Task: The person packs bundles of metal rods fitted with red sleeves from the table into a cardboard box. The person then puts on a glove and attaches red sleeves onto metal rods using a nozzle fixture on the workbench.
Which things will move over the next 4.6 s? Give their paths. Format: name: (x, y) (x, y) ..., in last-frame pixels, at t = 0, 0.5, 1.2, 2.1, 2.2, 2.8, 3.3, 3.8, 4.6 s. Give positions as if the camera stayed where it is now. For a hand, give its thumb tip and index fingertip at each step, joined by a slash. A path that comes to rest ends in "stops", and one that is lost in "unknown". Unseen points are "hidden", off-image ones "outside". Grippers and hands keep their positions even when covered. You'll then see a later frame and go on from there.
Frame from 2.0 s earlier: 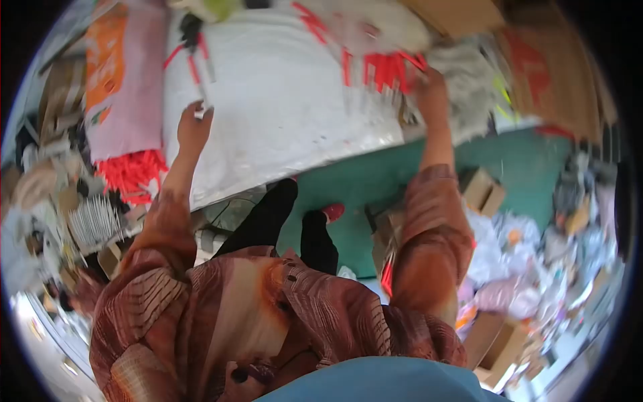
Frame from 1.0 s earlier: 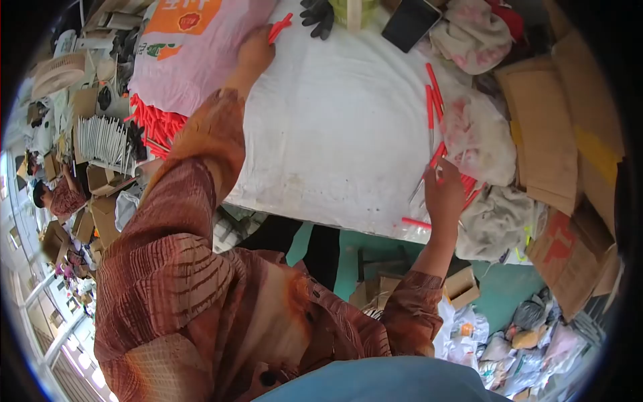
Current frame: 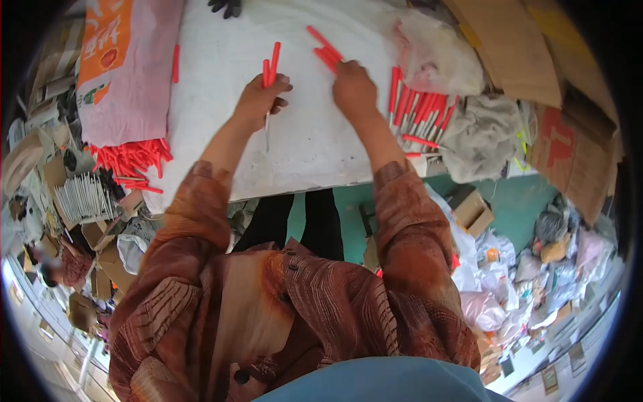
large bundle of red-sleeved metal rods: (422, 113) (334, 80) (366, 95) (312, 102) (315, 102) (342, 87) (375, 93) (393, 93) (326, 96)
left hand: (289, 76)/(286, 80) (343, 74)/(316, 55) (380, 94)/(365, 75) (325, 92)/(320, 87) (328, 93)/(324, 85) (359, 82)/(345, 73) (389, 86)/(377, 81) (409, 83)/(407, 85) (330, 112)/(304, 81)
right hand: (338, 80)/(339, 69) (439, 106)/(452, 109) (439, 124)/(445, 110) (418, 158)/(417, 153) (409, 160)/(410, 154) (439, 124)/(445, 129) (416, 92)/(429, 97) (415, 83)/(428, 95) (421, 142)/(424, 131)

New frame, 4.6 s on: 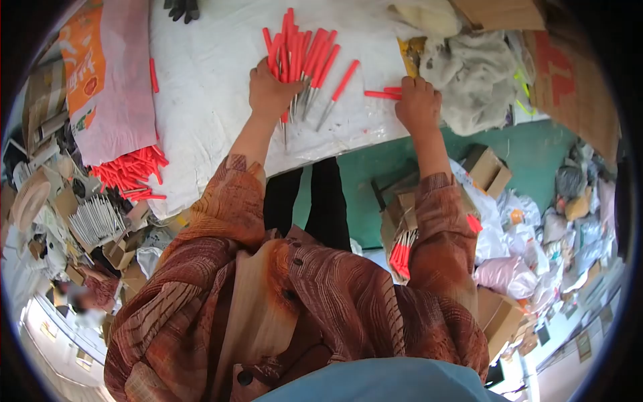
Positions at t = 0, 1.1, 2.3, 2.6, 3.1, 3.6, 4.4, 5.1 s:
large bundle of red-sleeved metal rods: (294, 68) (298, 56) (277, 94) (263, 97) (319, 89) (406, 252) (449, 262) hidden
left hand: (303, 83)/(271, 59) (296, 52)/(281, 61) (290, 106)/(261, 66) (269, 87)/(277, 66) (320, 73)/(321, 75) (413, 240)/(412, 243) (442, 278)/(435, 273) outside
right hand: (408, 95)/(408, 83) (304, 52)/(325, 51) (261, 133)/(289, 55) (249, 125)/(267, 53) (330, 72)/(323, 68) (408, 247)/(413, 237) (454, 256)/(463, 255) (424, 265)/(427, 263)

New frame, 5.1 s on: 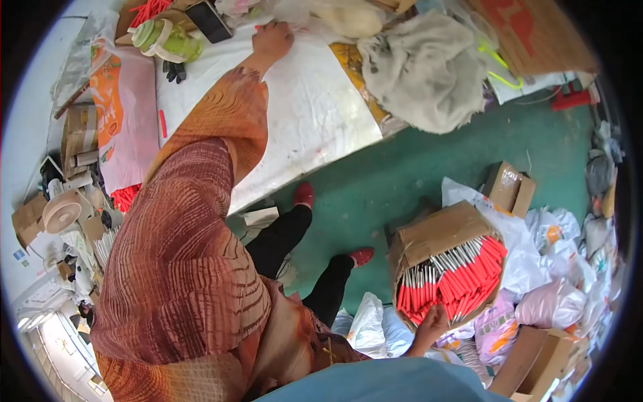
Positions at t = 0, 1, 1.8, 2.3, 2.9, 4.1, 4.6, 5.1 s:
small bunch of red-sleeved metal rods: hidden (268, 95) (398, 175) (488, 308) hidden hidden hidden hidden
left hand: (290, 32)/(287, 25) (264, 101)/(268, 95) (320, 108)/(320, 97) (270, 260)/(269, 243) (269, 341)/(269, 333) (197, 359)/(206, 359) (201, 338)/(213, 337) (169, 314)/(178, 314)
right hand: (433, 308)/(438, 304) (297, 159)/(299, 136) (390, 188)/(395, 180) (487, 308)/(492, 307) (444, 307)/(451, 293) (224, 237)/(230, 225) (151, 254)/(154, 245) (135, 253)/(125, 247)

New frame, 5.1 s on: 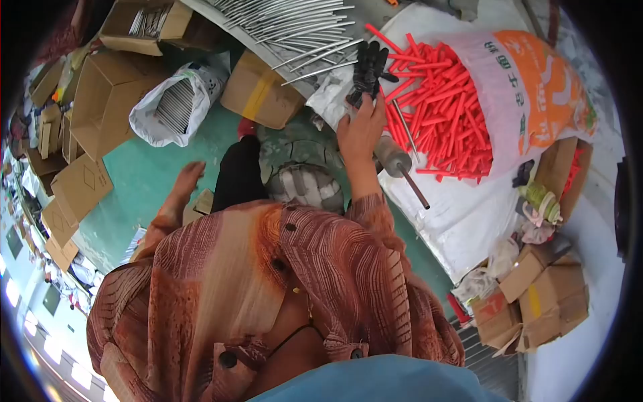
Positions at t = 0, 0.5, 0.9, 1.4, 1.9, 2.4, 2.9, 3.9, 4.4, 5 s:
black and grey work glove: (369, 72) (319, 109) (313, 137) (330, 151) (374, 164) (360, 188) (359, 181) (352, 163) (349, 160) (352, 143)
left hand: (202, 162)/(203, 165) (311, 92)/(328, 99) (305, 150)/(323, 149) (327, 189)/(347, 179) (366, 196)/(363, 195) (350, 222)/(346, 217) (342, 221)/(337, 214) (335, 202)/(336, 191) (330, 197)/(330, 190) (344, 182)/(344, 189)
right hand: (352, 111)/(367, 92) (340, 155)/(337, 137) (332, 180)/(340, 168) (341, 207)/(349, 189) (373, 205)/(376, 194) (365, 215)/(367, 205) (370, 202)/(373, 194) (356, 196)/(355, 191) (348, 209)/(348, 203) (329, 208)/(332, 201)

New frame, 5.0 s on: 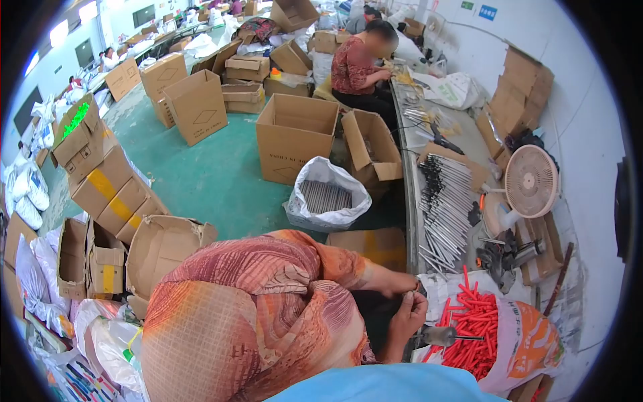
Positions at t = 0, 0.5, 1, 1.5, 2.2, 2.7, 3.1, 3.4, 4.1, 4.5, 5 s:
left hand: (415, 297)/(413, 302) (429, 307)/(436, 321) (406, 315)/(411, 332) (429, 321)/(437, 336) (435, 306)/(447, 313) (400, 287)/(408, 294) (423, 267)/(437, 277) (420, 274)/(433, 288) (430, 323)/(436, 327) (442, 319)/(446, 324) (450, 286)/(453, 288)
right hand: (408, 295)/(409, 296) (399, 319)/(394, 315) (399, 325)/(396, 319) (400, 331)/(401, 324) (406, 314)/(415, 318) (363, 305)/(368, 303) (383, 304)/(375, 297) (380, 305)/(379, 302) (384, 320)/(386, 317) (397, 323)/(407, 328) (404, 310)/(407, 309)

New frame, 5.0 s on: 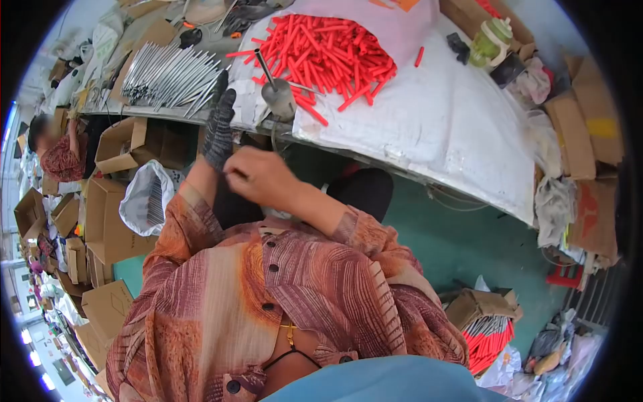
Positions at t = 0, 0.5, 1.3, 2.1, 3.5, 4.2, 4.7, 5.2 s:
pink and orange sack of red sleeves: (387, 18) (387, 18) outside outside outside stops
single red sleeve: (419, 56) (419, 56) (349, 32) hidden hidden hidden hidden hidden
bare metal rod: (301, 87) (301, 87) (301, 87) (301, 87) (329, 95) (252, 128) (381, 163) (272, 130)
left hand: (234, 98)/(244, 91) (235, 88)/(234, 89) (235, 105)/(237, 97) (231, 96)/(229, 84) (239, 123)/(251, 118) (200, 84)/(195, 75) (196, 87)/(194, 78) (203, 78)/(202, 75)
right hand: (231, 174)/(232, 170) (414, 64)/(417, 60) (356, 50)/(359, 46) outside (334, 119)/(343, 114) (247, 135)/(253, 127) (376, 143)/(380, 142) (262, 121)/(263, 113)

